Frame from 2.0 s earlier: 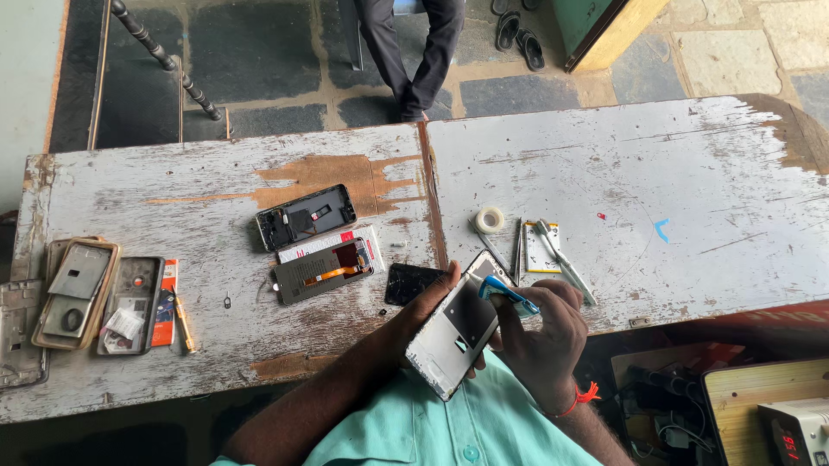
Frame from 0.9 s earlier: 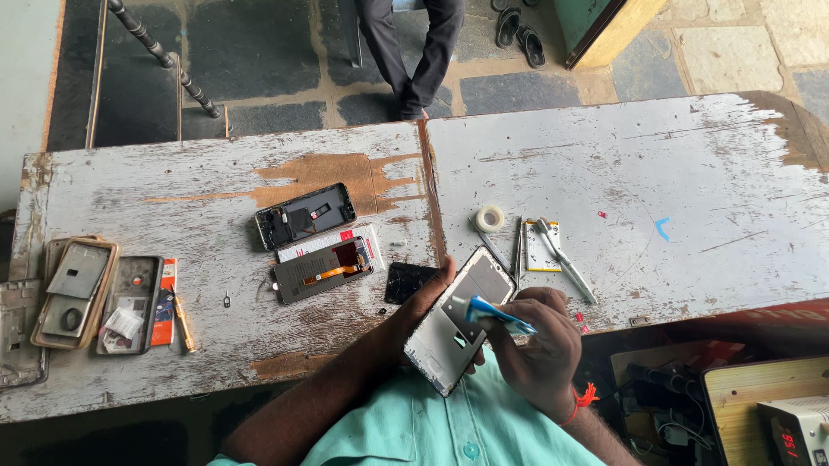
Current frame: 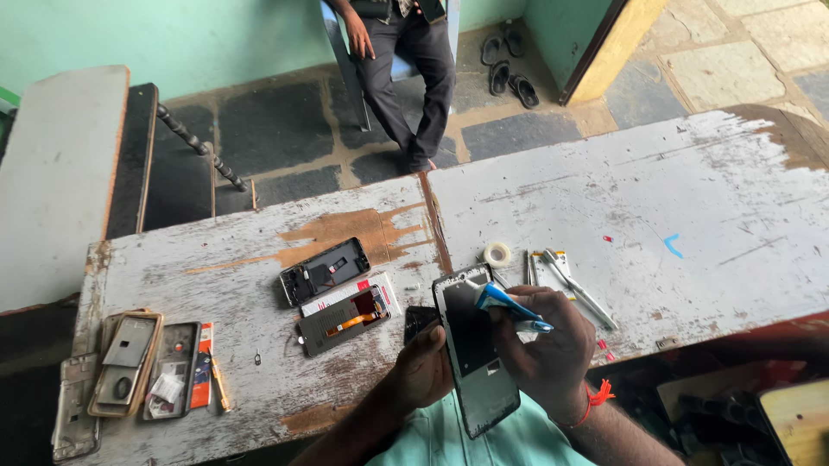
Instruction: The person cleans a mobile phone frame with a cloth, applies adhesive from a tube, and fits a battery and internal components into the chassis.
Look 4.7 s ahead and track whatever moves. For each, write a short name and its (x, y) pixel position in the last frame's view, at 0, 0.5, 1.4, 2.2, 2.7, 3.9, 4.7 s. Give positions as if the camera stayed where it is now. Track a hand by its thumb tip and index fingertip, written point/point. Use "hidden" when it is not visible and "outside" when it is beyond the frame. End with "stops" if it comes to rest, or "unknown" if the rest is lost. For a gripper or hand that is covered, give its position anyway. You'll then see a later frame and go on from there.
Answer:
blue and white glue tube: (509, 306) (500, 307) (494, 316) (501, 315) (521, 311) (579, 280) (513, 307)
right hand: (501, 313)/(512, 303) (490, 313)/(504, 304) (483, 320)/(499, 314) (491, 320)/(507, 314) (509, 313)/(522, 309) (567, 289)/(580, 283) (504, 309)/(519, 306)

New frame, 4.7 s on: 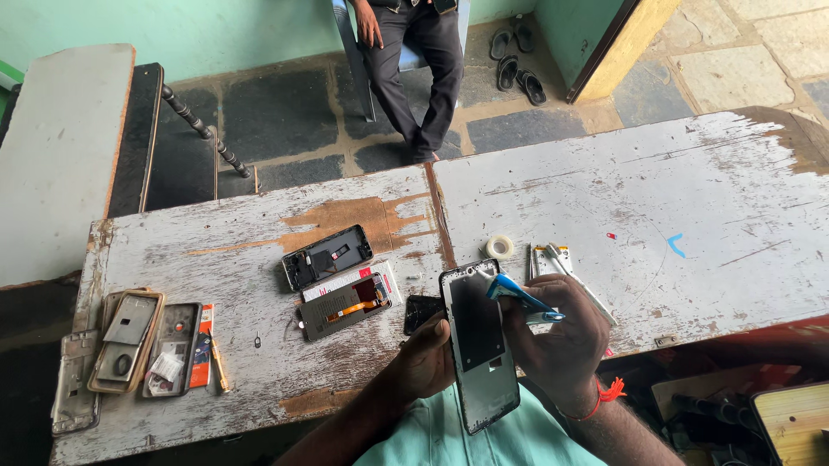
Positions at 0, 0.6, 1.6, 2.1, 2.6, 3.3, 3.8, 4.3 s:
phone frame with black panel: (479, 346) (480, 347) (477, 346) (430, 349) (418, 369) (429, 375) (418, 381) (362, 310)
blue and white glue tube: (521, 296) (515, 295) (579, 264) (549, 254) (523, 270) (483, 281) (506, 254) (508, 283)
left hand: (441, 321)/(488, 314) (443, 323)/(491, 314) (435, 318)/(503, 297) (395, 295)/(471, 304) (393, 308)/(455, 325) (403, 318)/(454, 330) (382, 321)/(448, 300) (318, 321)/(347, 263)
right hand: (511, 298)/(527, 296) (503, 297)/(523, 297) (568, 266)/(582, 263) (576, 263)/(549, 256) (536, 286)/(523, 278) (498, 301)/(486, 267) (524, 262)/(505, 247) (518, 294)/(510, 279)

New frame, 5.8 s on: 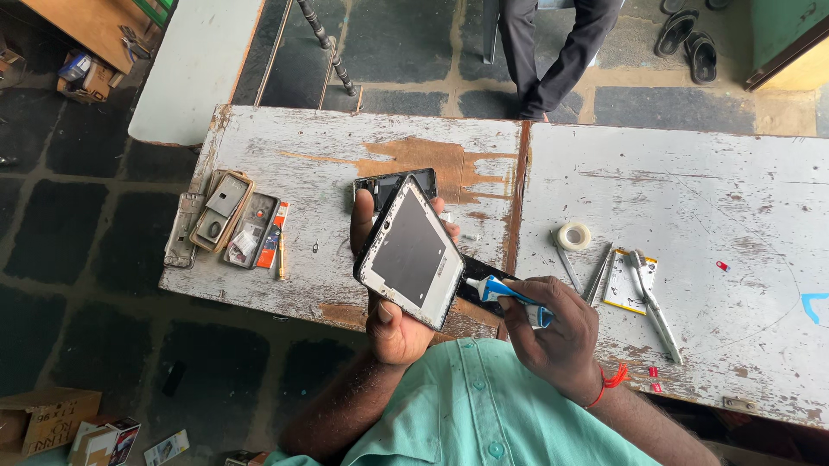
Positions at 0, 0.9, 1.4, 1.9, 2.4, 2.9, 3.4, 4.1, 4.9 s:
phone frame with black panel: (412, 254) (416, 253) (416, 254) (418, 254) (418, 254) (418, 253) (417, 252) (389, 239) (403, 243)
blue and white glue tube: (509, 296) (510, 297) (505, 307) (501, 318) (497, 325) (495, 332) (495, 338) (526, 310) (509, 319)
left hand: (390, 307)/(365, 194) (396, 311)/(371, 195) (395, 312)/(369, 194) (398, 313)/(368, 199) (400, 314)/(369, 197) (402, 310)/(367, 196) (401, 307)/(368, 195) (359, 261)/(368, 196) (380, 270)/(371, 200)
right hand: (508, 302)/(511, 286) (510, 301)/(512, 287) (506, 312)/(507, 298) (501, 323)/(501, 305) (501, 329)/(496, 309) (494, 335)/(494, 320) (492, 344)/(491, 326) (521, 314)/(523, 301) (509, 327)/(507, 308)

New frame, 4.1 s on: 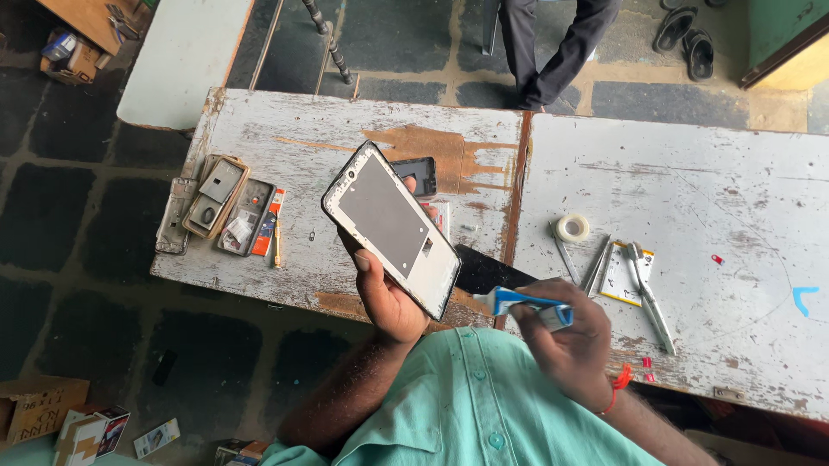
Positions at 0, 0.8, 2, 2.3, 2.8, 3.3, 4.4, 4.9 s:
phone frame with black panel: (391, 230) (405, 235) (428, 238) (438, 240) (453, 251) (463, 269) (476, 278) (480, 278)
blue and white glue tube: (526, 306) (509, 314) (570, 267) (572, 271) (585, 272) (616, 274) (564, 254) (553, 262)
left hand: (360, 252)/(369, 187) (382, 261)/(373, 190) (371, 219)/(430, 178) (382, 212)/(449, 182) (401, 210)/(486, 201) (428, 214)/(508, 222) (471, 227)/(531, 254) (471, 230)/(521, 261)
right hand: (521, 309)/(524, 297) (509, 322)/(508, 303) (561, 275)/(567, 258) (565, 280)/(567, 264) (576, 278)/(582, 262) (597, 277)/(604, 260) (560, 254)/(577, 255) (542, 262)/(560, 263)

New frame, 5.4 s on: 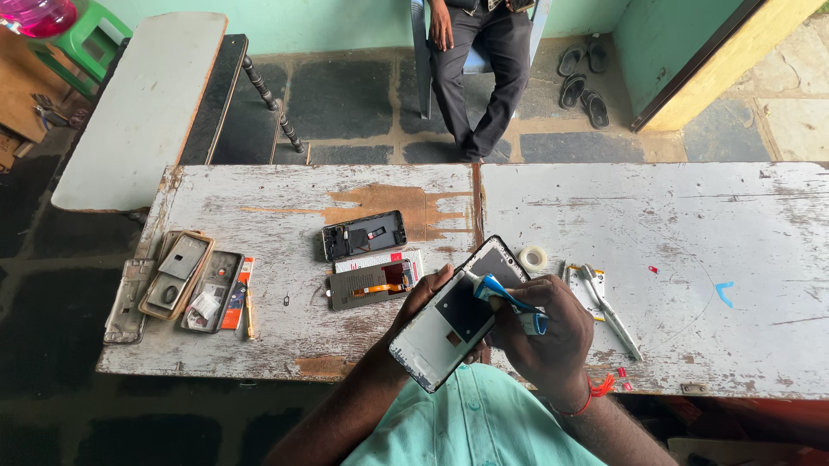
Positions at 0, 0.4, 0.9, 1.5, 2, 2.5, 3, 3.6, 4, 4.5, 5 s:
phone frame with black panel: (457, 313) (458, 314) (461, 314) (462, 312) (462, 311) (465, 311) (466, 308) (453, 303) (461, 303) (454, 307) (393, 323)
blue and white glue tube: (506, 299) (500, 306) (495, 315) (489, 323) (484, 327) (479, 334) (525, 323) (559, 321) (568, 315) (518, 315) (356, 343)
left hand: (442, 266)/(488, 305) (444, 266)/(489, 312) (447, 267)/(485, 318) (450, 267)/(492, 288) (450, 266)/(490, 294) (453, 266)/(483, 284) (451, 267)/(493, 281) (431, 256)/(462, 270) (443, 264)/(467, 276) (451, 300)/(449, 277) (340, 350)/(359, 320)
right hand: (494, 299)/(512, 299) (489, 306)/(508, 306) (485, 313)/(501, 312) (481, 322)/(493, 318) (479, 330)/(489, 324) (473, 342)/(478, 330) (513, 334)/(524, 317) (572, 337)/(565, 303) (577, 338)/(577, 302) (531, 328)/(530, 307) (370, 352)/(366, 334)

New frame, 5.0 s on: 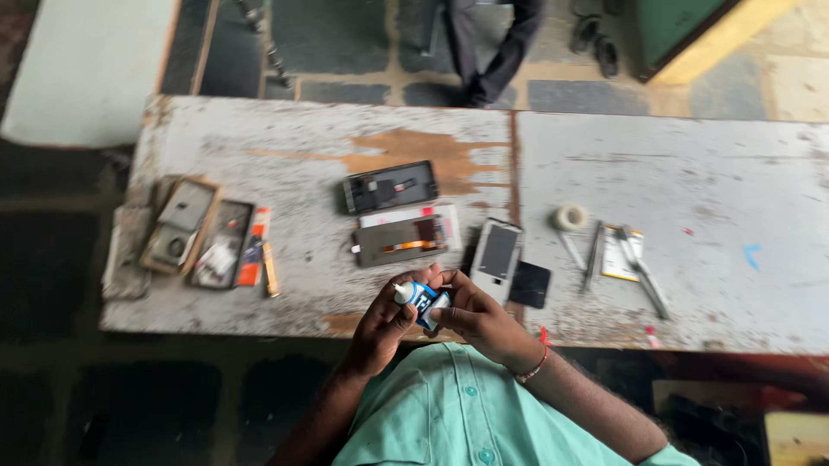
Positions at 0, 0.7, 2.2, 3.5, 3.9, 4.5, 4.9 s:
blue and white glue tube: (422, 302) (270, 353) (381, 258) (417, 246) (419, 248) (389, 223) (372, 243)
small white glue cap: hidden hidden (469, 214) (437, 235) (429, 243) (397, 228) (380, 248)
left hand: (411, 308)/(424, 277) (264, 331)/(271, 337) (411, 248)/(397, 257) (442, 246)/(426, 246) (438, 251)/(424, 250) (421, 226)/(388, 225) (395, 247)/(372, 244)
right hand: (438, 311)/(427, 292) (324, 269)/(317, 258) (475, 210)/(469, 207) (450, 240)/(447, 229) (455, 248)/(438, 238) (408, 233)/(410, 226) (394, 260)/(392, 244)

